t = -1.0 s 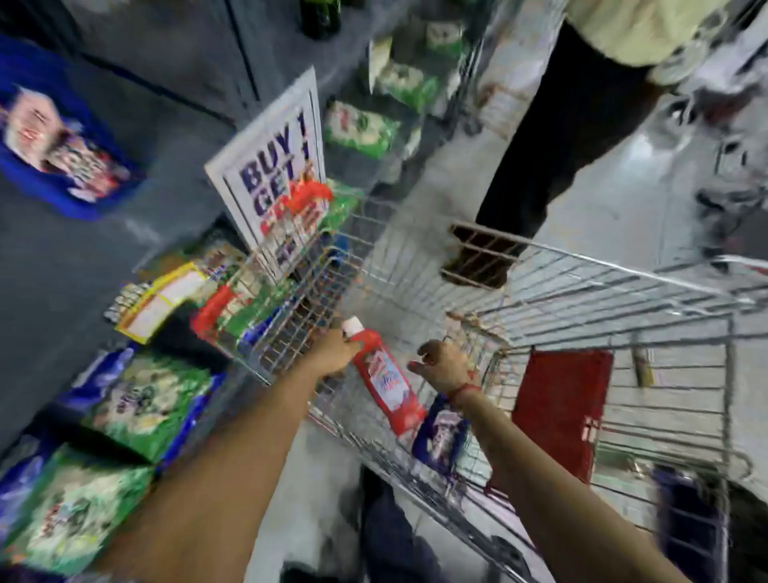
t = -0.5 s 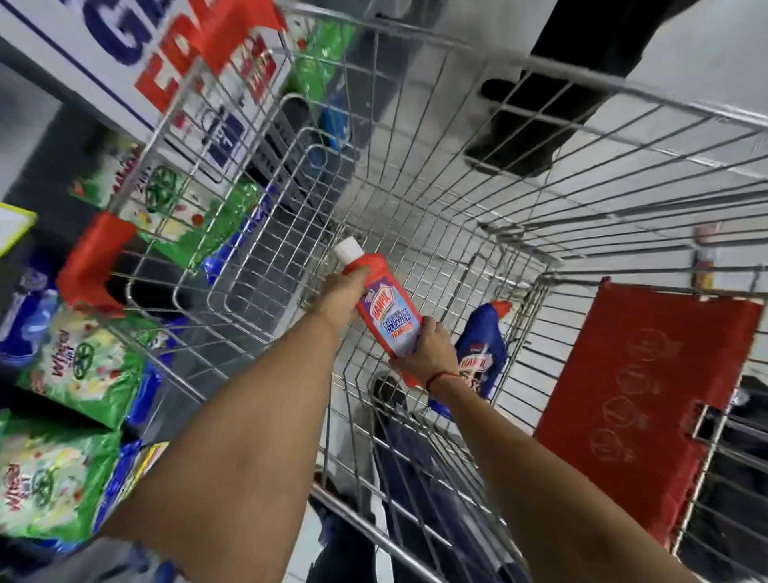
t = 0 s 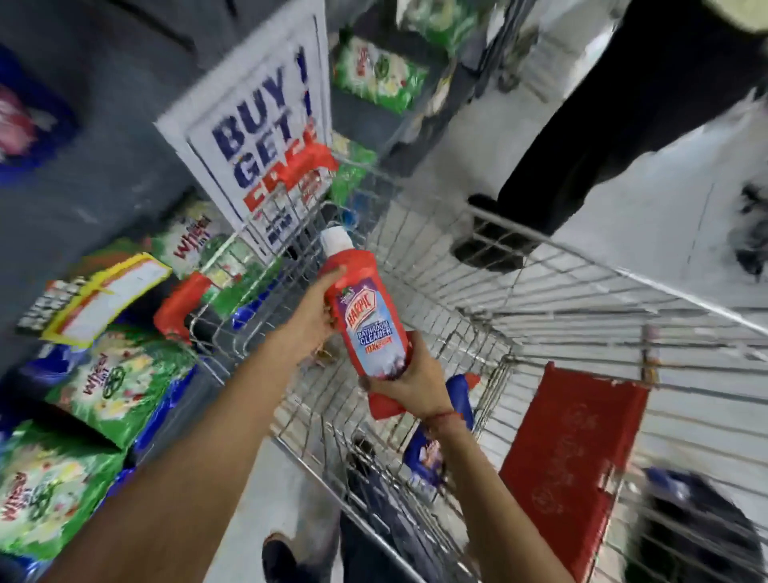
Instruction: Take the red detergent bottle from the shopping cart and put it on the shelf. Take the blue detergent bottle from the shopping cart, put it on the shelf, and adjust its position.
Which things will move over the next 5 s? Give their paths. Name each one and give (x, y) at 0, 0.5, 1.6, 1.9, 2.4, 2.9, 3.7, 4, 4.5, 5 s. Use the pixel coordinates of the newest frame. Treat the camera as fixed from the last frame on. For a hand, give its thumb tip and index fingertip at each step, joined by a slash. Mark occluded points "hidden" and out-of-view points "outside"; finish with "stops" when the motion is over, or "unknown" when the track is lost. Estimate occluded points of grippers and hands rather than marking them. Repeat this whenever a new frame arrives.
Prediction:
red Harpic bottle with white cap: (366, 325) outside hidden hidden hidden hidden hidden hidden hidden hidden
blue Harpic bottle with orange cap: (437, 439) (437, 439) (437, 439) (437, 439) (437, 439) (439, 447) (442, 418) (436, 405) (371, 355) outside
right hand: (363, 385)/(392, 349) outside unknown

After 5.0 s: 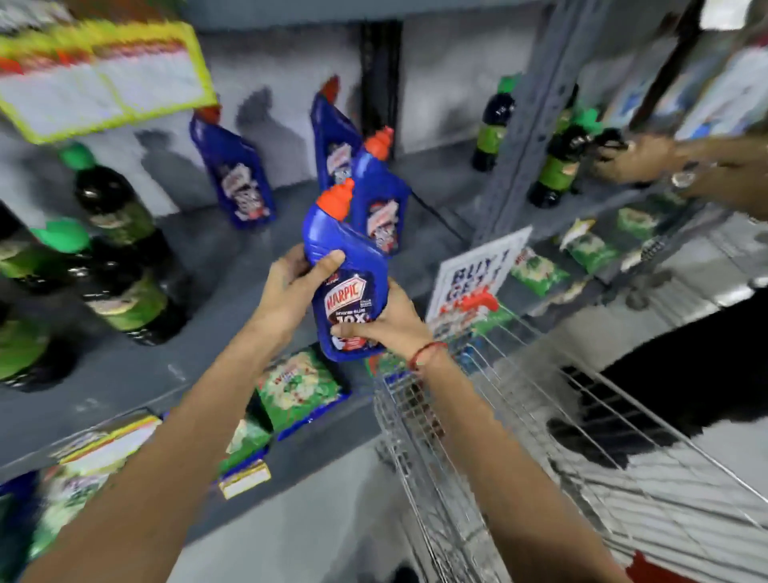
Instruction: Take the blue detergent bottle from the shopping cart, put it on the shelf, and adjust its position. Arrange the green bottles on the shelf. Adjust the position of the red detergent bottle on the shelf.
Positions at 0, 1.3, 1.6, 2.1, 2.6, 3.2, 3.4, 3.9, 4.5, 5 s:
blue Harpic bottle with orange cap: (348, 282) (260, 239) (266, 238) (273, 238) (288, 244) stops
blue Harpic bottle with orange cap: (380, 198) (379, 207) (379, 207) (379, 205) (360, 208) (360, 208) (360, 208) (360, 208) hidden hidden
dark Sunny bottle with green cap: (24, 345) (24, 345) (24, 345) (24, 345) (24, 345) (14, 337) (55, 320) (3, 335) outside outside
dark Sunny bottle with green cap: (118, 288) (118, 288) (118, 288) (118, 288) (118, 288) (122, 290) (162, 278) (119, 291) (101, 295) (101, 295)
left hand: (338, 259)/(343, 252) (286, 294)/(265, 270) (291, 292)/(272, 271) (295, 292)/(275, 272) (250, 323)/(224, 295) (57, 385)/outside (102, 360)/(53, 335) (38, 387)/outside outside outside
right hand: (336, 335)/(346, 288) (349, 259)/(409, 229) (352, 255)/(406, 224) (353, 256)/(404, 227) (334, 306)/(360, 279) (120, 357)/(185, 298) (158, 333)/(207, 292) (116, 349)/(173, 306) outside outside

